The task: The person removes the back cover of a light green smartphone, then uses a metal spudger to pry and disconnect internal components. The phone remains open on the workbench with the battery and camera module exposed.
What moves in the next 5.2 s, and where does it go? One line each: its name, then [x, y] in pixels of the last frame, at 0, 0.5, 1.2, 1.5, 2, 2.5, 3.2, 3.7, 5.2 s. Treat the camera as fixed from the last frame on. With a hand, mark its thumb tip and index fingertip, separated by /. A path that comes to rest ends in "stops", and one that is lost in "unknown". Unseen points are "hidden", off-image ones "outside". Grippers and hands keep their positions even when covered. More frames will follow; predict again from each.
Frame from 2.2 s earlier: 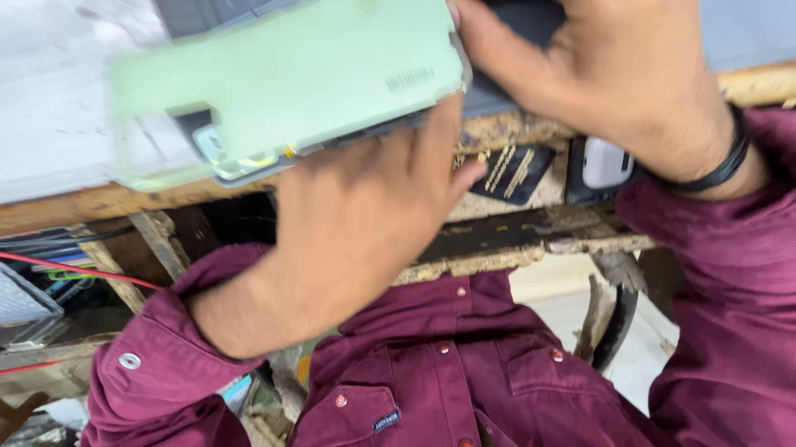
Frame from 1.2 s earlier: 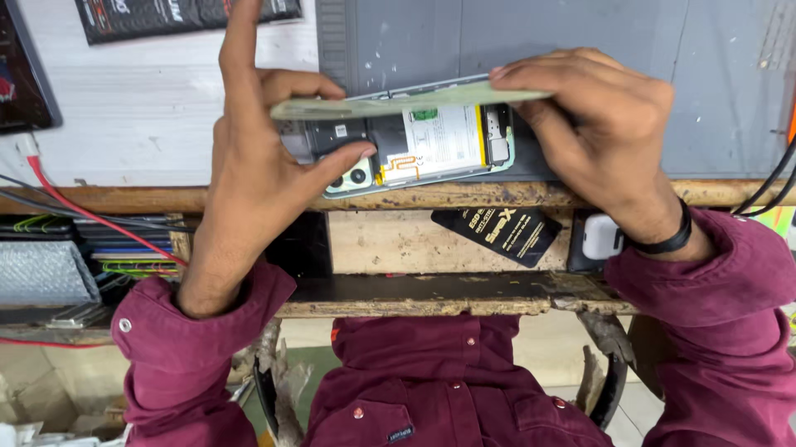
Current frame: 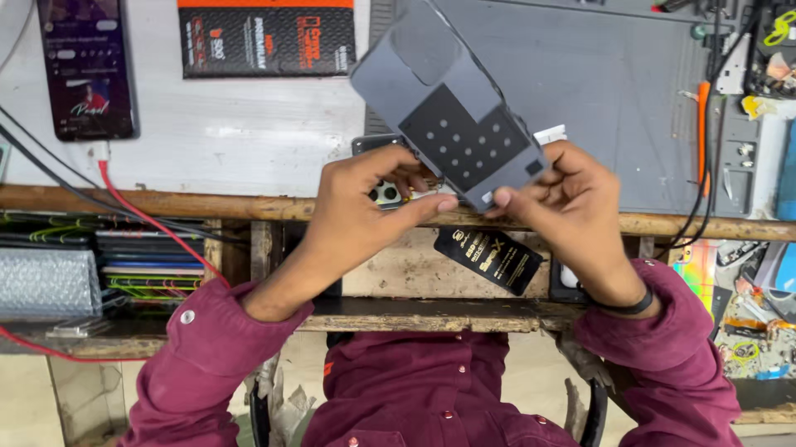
light green phone back cover with gray inside: [448, 109] [495, 122] [614, 67] [594, 24] [594, 24] [594, 24] [474, 22] [473, 19] [482, 40]
light green smartphone body with exposed battery: [429, 180] [428, 159] [428, 159] [428, 159] [445, 149] [450, 151] [451, 150] [452, 143] [452, 154]
left hand: [446, 206]/[439, 165] [316, 99]/[333, 88] [357, 151]/[367, 149] [470, 286]/[485, 268] [434, 221]/[440, 206] [414, 192]/[413, 141] [404, 180]/[413, 141] [390, 176]/[415, 143] [411, 198]/[405, 127]
right hand: [506, 193]/[515, 168] [497, 213]/[513, 175] [631, 153]/[679, 89] [600, 88]/[645, 15] [466, 197]/[473, 113] [469, 198]/[480, 119] [493, 45]/outside [480, 63]/[476, 22] [605, 239]/[604, 215]

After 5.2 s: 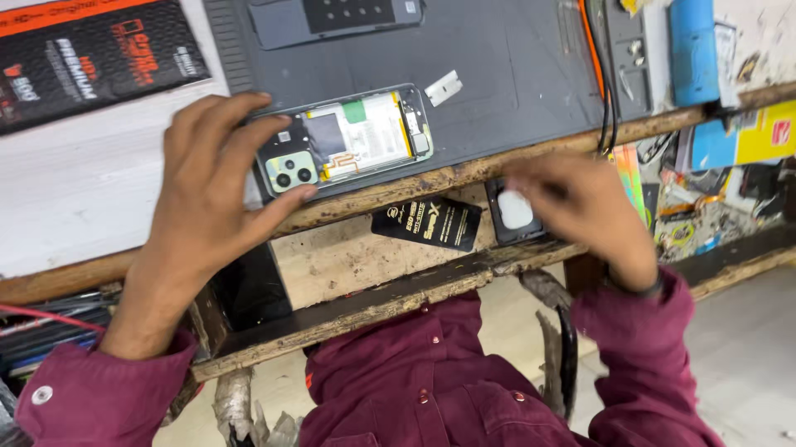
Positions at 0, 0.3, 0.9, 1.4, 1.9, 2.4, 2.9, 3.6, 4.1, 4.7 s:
thin metal spudger: hidden hidden hidden [444, 194] [400, 209] [391, 215] [399, 211] [379, 228] stops
left hand: [310, 199]/[276, 127] [310, 205]/[273, 131] [306, 207]/[261, 118] [312, 203]/[267, 113] [311, 202]/[269, 115] [310, 204]/[271, 118] [310, 205]/[270, 119] [309, 198]/[286, 134] [314, 195]/[300, 143] [320, 191]/[302, 147]

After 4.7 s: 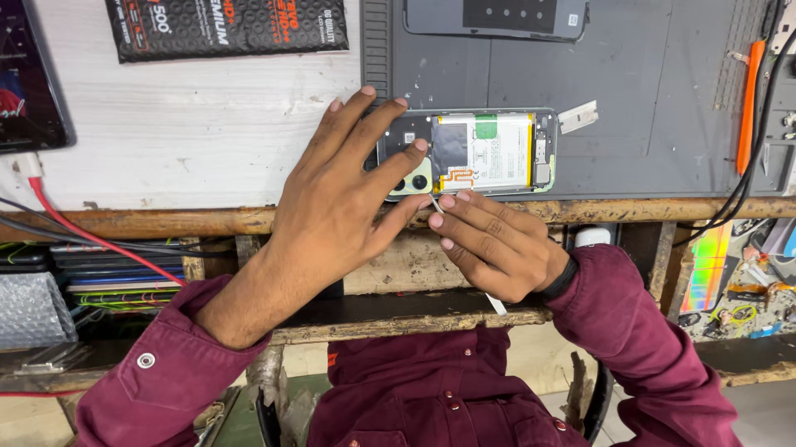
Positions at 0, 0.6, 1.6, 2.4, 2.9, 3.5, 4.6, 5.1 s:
light green smartphone body with exposed battery: [465, 153] [465, 152] [461, 154] [463, 157] [473, 157] [473, 157] [476, 152] [492, 157]
thin metal spudger: [469, 255] [477, 255] [467, 255] [474, 256] [506, 262] [494, 259] [407, 283] [407, 283]
square camera lens cover: [414, 176] [414, 176] [401, 179] [393, 124] [386, 75] outside outside outside
left hand: [423, 201]/[417, 151] [423, 202]/[415, 155] [416, 184]/[405, 160] [400, 161]/[384, 156] [389, 42]/[389, 53] outside [425, 229]/[427, 103] [426, 226]/[429, 100]
right hand: [449, 233]/[454, 237] [440, 239]/[449, 236] [440, 236]/[449, 234] [449, 234]/[462, 240] [469, 223]/[493, 233] [482, 235]/[499, 239] [604, 118]/[622, 120] unknown

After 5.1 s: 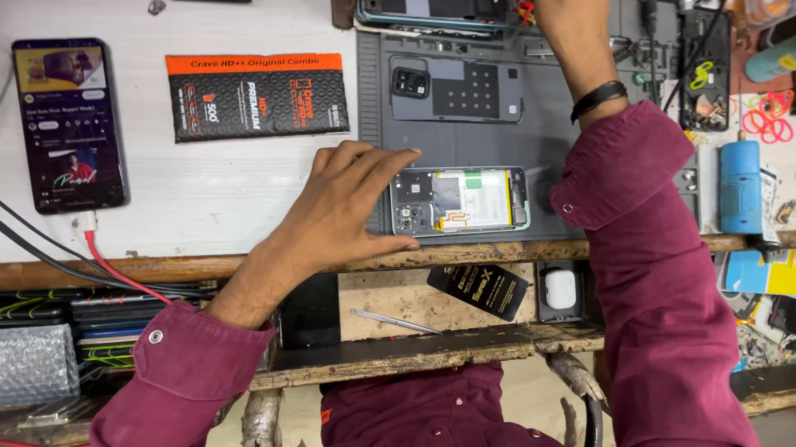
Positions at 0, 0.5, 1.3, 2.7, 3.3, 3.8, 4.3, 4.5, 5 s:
teal precision screwdriver: hidden hidden [575, 178] hidden [465, 218] [461, 218] [453, 225] [463, 217] [460, 189]

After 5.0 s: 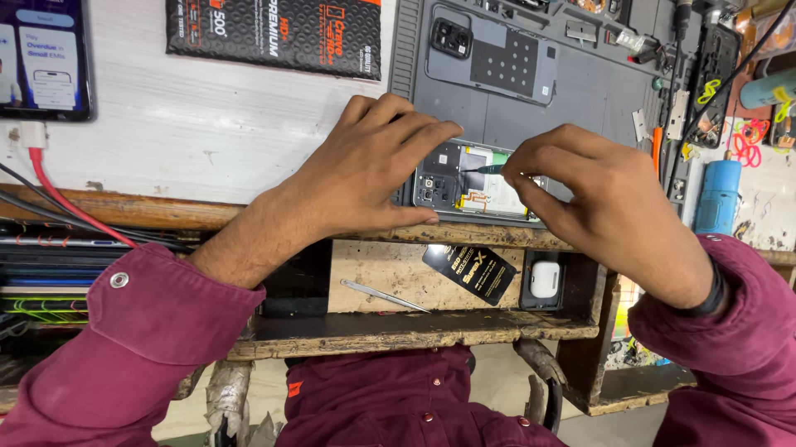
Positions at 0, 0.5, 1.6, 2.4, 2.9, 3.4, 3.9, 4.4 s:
left hand: [429, 227]/[452, 128] [430, 228]/[453, 127] [429, 229]/[454, 126] [432, 226]/[454, 122] [372, 122]/[356, 10] unknown
right hand: [520, 187]/[516, 172] [506, 168]/[544, 164] [504, 182]/[514, 159] [503, 182]/[503, 158] [510, 185]/[512, 159] [500, 182]/[533, 168] [507, 187]/[515, 162] [515, 186]/[513, 160]

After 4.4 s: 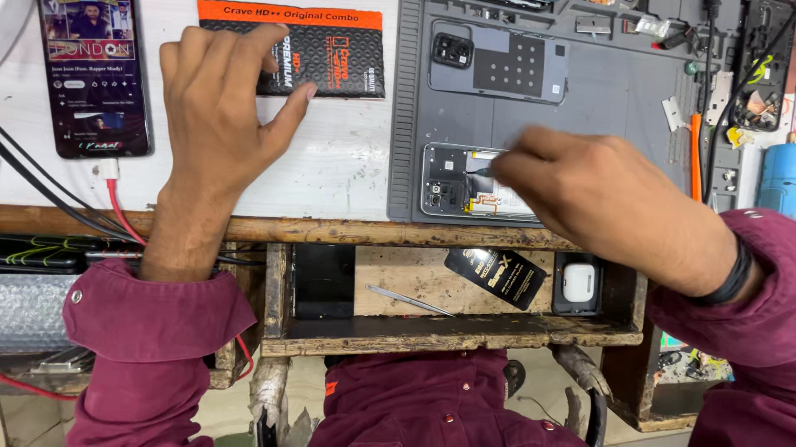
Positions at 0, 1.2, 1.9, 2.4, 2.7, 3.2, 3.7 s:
teal precision screwdriver: [490, 171] [484, 149] [480, 146] [476, 153] hidden hidden hidden
left hand: [300, 90]/[277, 44] [301, 96]/[281, 44] [299, 96]/[279, 45] [295, 98]/[273, 45] [297, 95]/[274, 33] [286, 90]/[262, 23] [282, 90]/[256, 22]
right hand: [503, 187]/[502, 162] [492, 151]/[520, 146] [483, 154]/[500, 146] [481, 152]/[523, 142] [488, 158]/[506, 144] [471, 160]/[494, 144] [483, 156]/[481, 141]

